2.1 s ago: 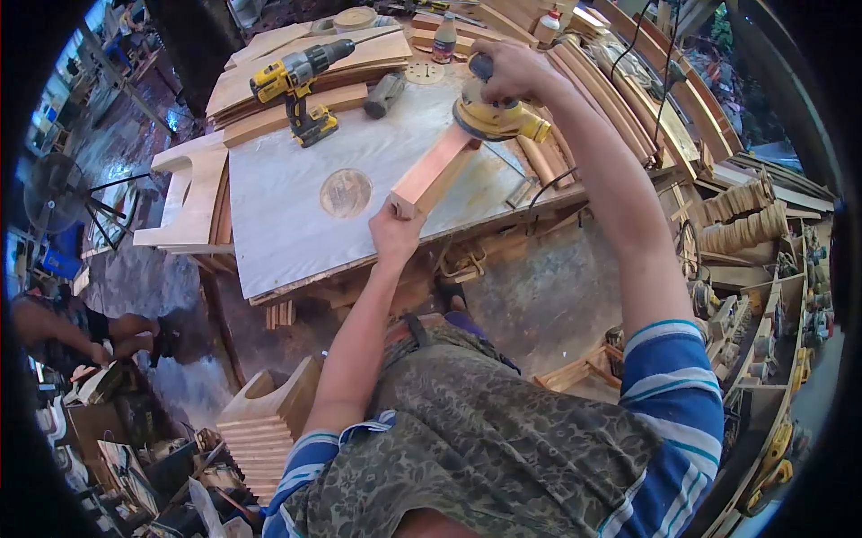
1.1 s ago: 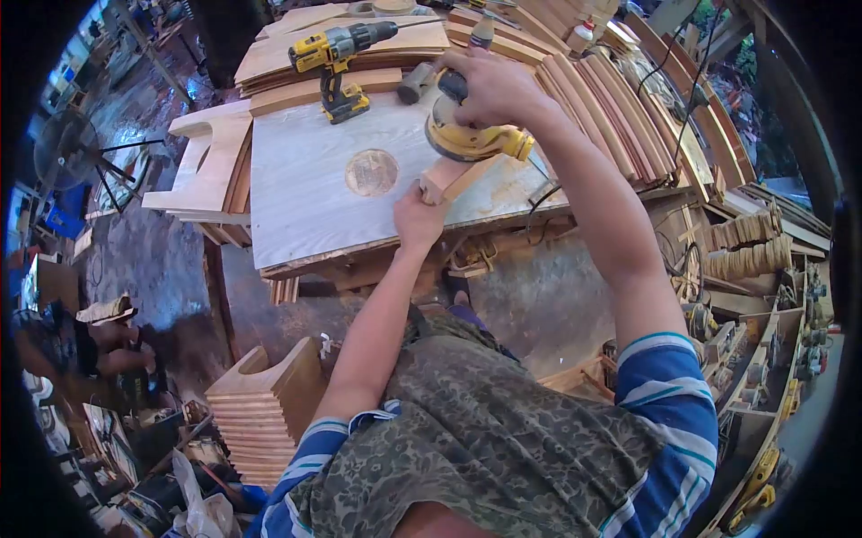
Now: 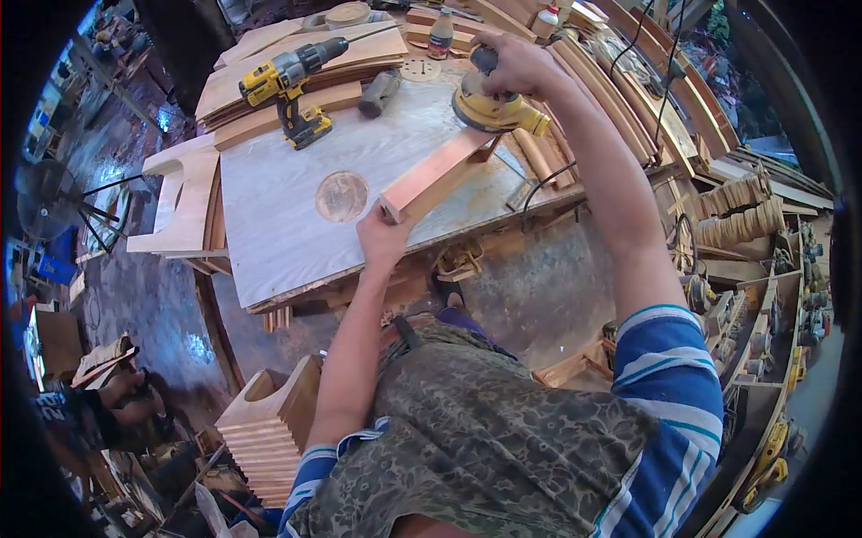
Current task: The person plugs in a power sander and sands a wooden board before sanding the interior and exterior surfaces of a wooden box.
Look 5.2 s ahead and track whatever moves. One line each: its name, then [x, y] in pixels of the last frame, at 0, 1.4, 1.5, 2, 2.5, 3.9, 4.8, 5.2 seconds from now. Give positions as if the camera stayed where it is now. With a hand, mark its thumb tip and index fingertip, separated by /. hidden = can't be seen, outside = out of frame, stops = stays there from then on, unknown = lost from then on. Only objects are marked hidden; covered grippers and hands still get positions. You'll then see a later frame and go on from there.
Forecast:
yellow orbital sander: [489, 102] [648, 171] [650, 169] [694, 151] [695, 213] [671, 187] [537, 74] [478, 60]
wooden box with slot: [436, 175] [443, 167] [443, 167] [443, 167] [443, 167] [449, 158] [435, 119] [432, 134]
dark sander dust bag: [379, 94] [395, 86] [395, 96] [507, 76] [590, 237] [671, 242] [641, 149] [597, 90]
left hand: [414, 213]/[396, 200] [403, 94]/[379, 77] [400, 103]/[376, 87] [533, 95]/[513, 50] [604, 264]/[602, 210] [512, 192]/[489, 148] [408, 132]/[384, 117] [410, 137]/[388, 122]
right hand: [491, 87]/[478, 46] [657, 193]/[669, 161] [656, 191]/[670, 160] [705, 170]/[731, 163] [701, 239]/[736, 215] [678, 200]/[698, 173] [553, 66]/outside [485, 47]/outside

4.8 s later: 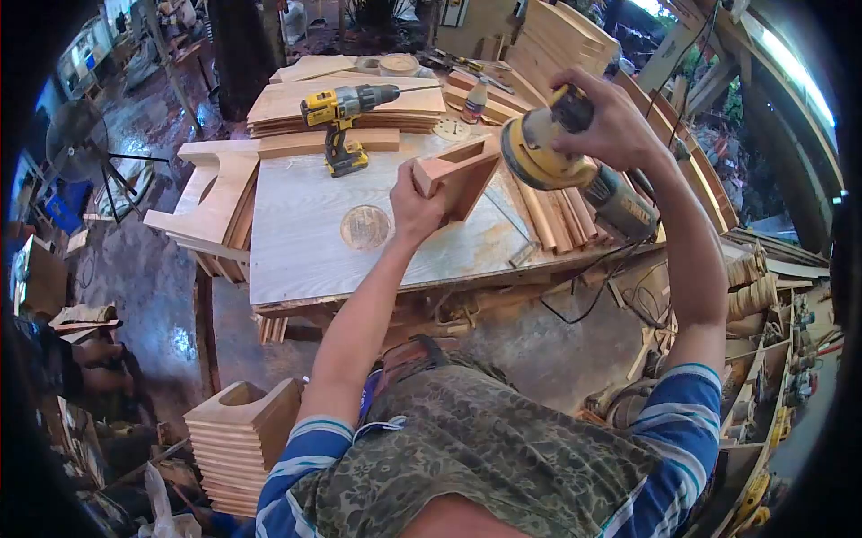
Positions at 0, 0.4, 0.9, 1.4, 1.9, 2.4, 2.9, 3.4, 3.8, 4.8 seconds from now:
yellow orbital sander: [550, 144] [507, 128] [480, 131] [448, 146] [456, 139] [484, 144] [443, 151] [474, 155] [451, 151] [435, 163]
wooden box with slot: [461, 175] [455, 187] [449, 190] [454, 193] [455, 192] [452, 194] [453, 201] [453, 198] [459, 200] [462, 211]
dark sander dust bag: [624, 207] [595, 160] [563, 155] [541, 174] [538, 174] [563, 191] [530, 189] [556, 199] [538, 191] [530, 196]
left hand: [440, 179]/[422, 162] [441, 184]/[425, 167] [435, 181]/[419, 165] [434, 188]/[417, 177] [434, 190]/[418, 181] [430, 190]/[413, 187] [431, 196]/[412, 187] [431, 195]/[413, 192] [430, 199]/[411, 193] [435, 202]/[416, 194]
right hand: [562, 139]/[561, 84] [514, 119]/[491, 70] [485, 118]/[458, 74] [445, 131]/[426, 84] [451, 121]/[438, 72] [483, 127]/[473, 75] [439, 131]/[424, 73] [473, 134]/[461, 82] [447, 131]/[434, 78] [433, 141]/[406, 80]

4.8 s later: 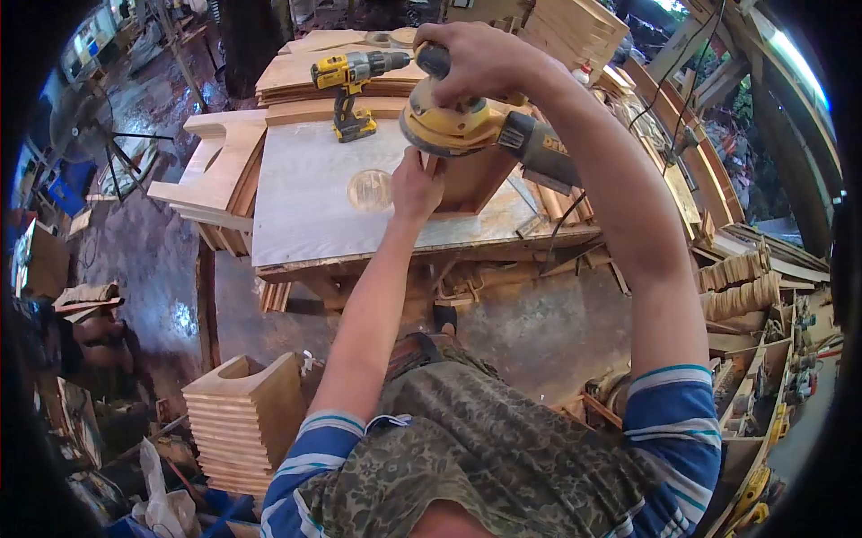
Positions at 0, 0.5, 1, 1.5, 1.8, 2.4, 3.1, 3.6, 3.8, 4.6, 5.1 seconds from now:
yellow orbital sander: [446, 114] [501, 107] [525, 113] [521, 108] [487, 115] [489, 102] [495, 99] [459, 94] [443, 98] [511, 94] [496, 87]
wooden box with slot: [470, 178] [468, 170] [462, 162] [458, 162] [451, 163] [456, 162] [454, 156] [453, 156] [451, 160] [452, 146] [445, 144]
dark sander dust bag: [540, 149] [574, 154] [591, 164] [591, 157] [568, 153] [563, 149] [558, 145] [520, 133] [506, 135] [554, 135] [547, 127]
left hand: [443, 162]/[424, 153] [443, 162]/[423, 159] [438, 159]/[419, 159] [436, 157]/[418, 155] [432, 154]/[413, 151] [432, 160]/[415, 153] [433, 150]/[411, 147] [433, 149]/[413, 146] [432, 150]/[412, 147] [431, 143]/[410, 141] [425, 140]/[406, 136]
right hand: [445, 92]/[419, 36] [499, 90]/[492, 42] [524, 97]/[518, 49] [520, 90]/[512, 48] [492, 94]/[473, 43] [488, 80]/[477, 31] [492, 71]/[484, 25] [453, 73]/[444, 25] [436, 72]/[420, 26] [511, 70]/[506, 38] [494, 70]/[485, 28]

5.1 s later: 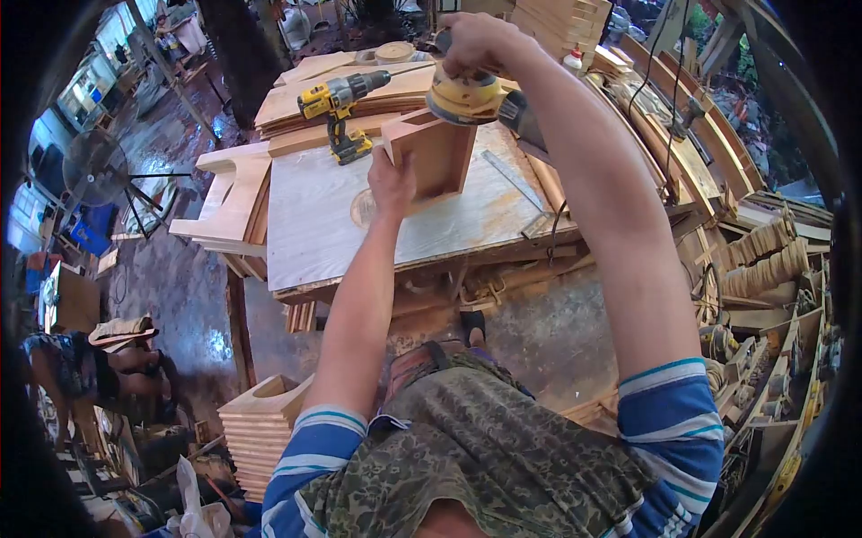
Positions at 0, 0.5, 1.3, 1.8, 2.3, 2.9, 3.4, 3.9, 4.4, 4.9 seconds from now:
yellow orbital sander: [463, 91] [418, 99] [403, 96] [415, 103] [417, 108] [471, 96] [423, 108] [465, 97] [447, 102] [433, 96]
dark sander dust bag: [523, 122] [481, 124] [468, 115] [488, 122] [492, 130] [537, 131] [493, 133] [533, 130] [518, 132] [507, 126]
right hand: [455, 75]/[443, 34] [405, 81]/[389, 39] [385, 78]/[372, 41] [401, 88]/[380, 48] [404, 89]/[382, 43] [463, 76]/[453, 35] [410, 88]/[393, 41] [457, 70]/[442, 32] [437, 80]/[422, 36] [421, 75]/[405, 38]

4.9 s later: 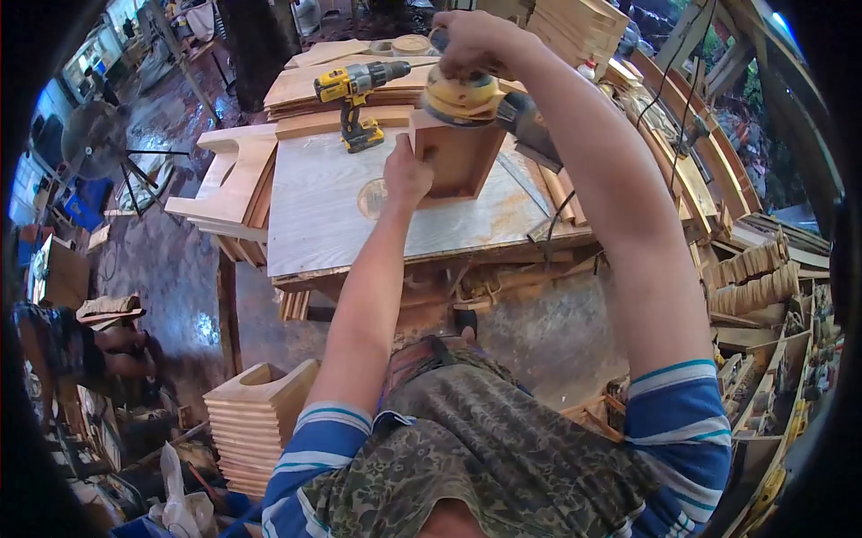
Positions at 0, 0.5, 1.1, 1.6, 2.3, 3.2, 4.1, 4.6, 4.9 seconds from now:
yellow orbital sander: [461, 91] [463, 95] [464, 103] [473, 105] [505, 97] [450, 101] [480, 95] [467, 91] [455, 95]
dark sander dust bag: [531, 129] [536, 131] [540, 138] [548, 142] [561, 134] [519, 131] [543, 134] [531, 128] [520, 128]
right hand: [452, 69]/[437, 31] [453, 73]/[442, 32] [452, 79]/[437, 32] [464, 82]/[451, 40] [500, 73]/[489, 32] [439, 77]/[420, 37] [475, 72]/[466, 40] [458, 65]/[451, 37] [448, 75]/[434, 36]

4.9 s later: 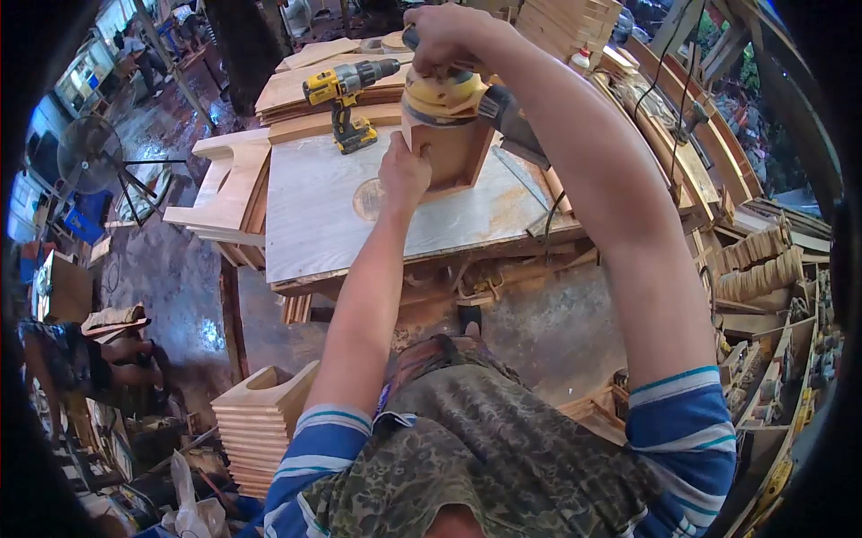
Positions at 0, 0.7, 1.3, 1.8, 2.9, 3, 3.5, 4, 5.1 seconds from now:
yellow orbital sander: [443, 91] [458, 91] [450, 101] [451, 100] [535, 91] [561, 105] [545, 155] [512, 176] [515, 183]
wooden box with slot: [448, 151] [453, 150] [455, 156] [454, 158] [449, 141] [445, 142] [429, 176] [427, 197] [411, 208]
dark sander dust bag: [512, 122] [531, 127] [524, 133] [520, 129] [584, 129] [600, 130] [605, 192] [570, 210] [566, 213]
left hand: [426, 147]/[406, 141] [428, 147]/[407, 144] [426, 151]/[410, 143] [432, 151]/[411, 144] [426, 146]/[407, 145] [422, 148]/[403, 146] [413, 175]/[392, 167] [399, 194]/[382, 190] [389, 221]/[364, 219]
right hand: [435, 71]/[419, 32] [443, 64]/[430, 26] [439, 74]/[423, 39] [439, 78]/[419, 36] [528, 65]/[523, 45] [558, 92]/[545, 62] [557, 149]/[547, 113] [522, 176]/[511, 138] [523, 184]/[512, 148]

